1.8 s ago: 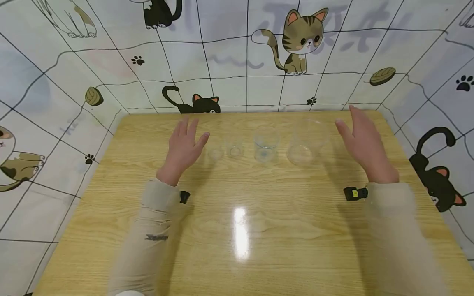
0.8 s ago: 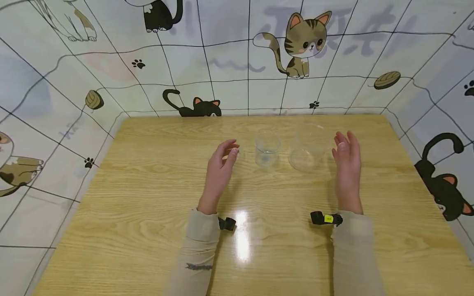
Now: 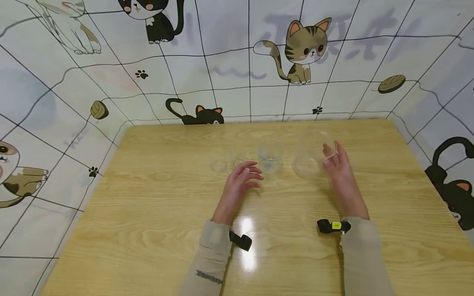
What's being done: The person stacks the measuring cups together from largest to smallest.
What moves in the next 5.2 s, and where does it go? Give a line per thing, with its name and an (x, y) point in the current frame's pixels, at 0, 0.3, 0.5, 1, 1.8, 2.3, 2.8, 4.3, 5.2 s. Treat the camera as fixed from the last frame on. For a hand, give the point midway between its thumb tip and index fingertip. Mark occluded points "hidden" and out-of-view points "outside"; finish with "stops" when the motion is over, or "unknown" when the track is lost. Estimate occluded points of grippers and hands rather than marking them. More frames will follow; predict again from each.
largest clear plastic measuring cup: (313, 155) (312, 155) (311, 155) (308, 157) (308, 159) (306, 163) (305, 165) (303, 169) (295, 172)
left hand: (256, 167) (258, 168) (259, 169) (263, 170) (264, 171) (265, 172) (266, 172) (265, 171) (268, 174)
right hand: (334, 149) (327, 153) (322, 154) (317, 155) (316, 157) (313, 161) (314, 163) (309, 170) (301, 172)

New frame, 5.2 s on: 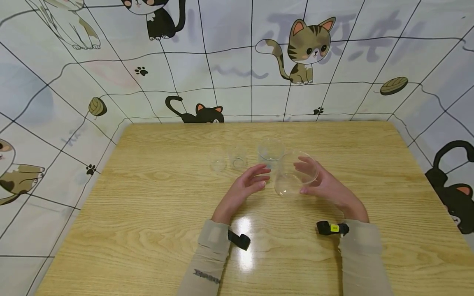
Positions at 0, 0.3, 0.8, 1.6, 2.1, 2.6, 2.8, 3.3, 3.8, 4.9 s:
largest clear plastic measuring cup: (296, 173) (291, 174) (284, 177) (276, 179) (270, 181) stops
right hand: (302, 173) (298, 174) (290, 177) (282, 178) (275, 180) (274, 180) (273, 180) (273, 180) (275, 179) (278, 178)

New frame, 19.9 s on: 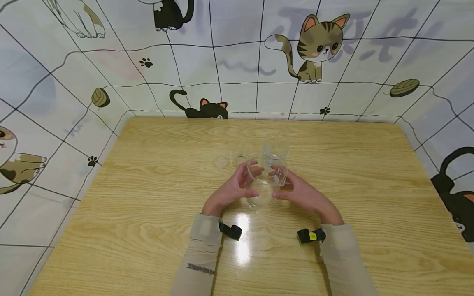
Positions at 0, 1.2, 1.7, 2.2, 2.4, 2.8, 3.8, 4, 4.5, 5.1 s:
right hand: (275, 179) (273, 177) (273, 178) (276, 179) (279, 178) (288, 169) (295, 155) (294, 151) (294, 151) (287, 153)

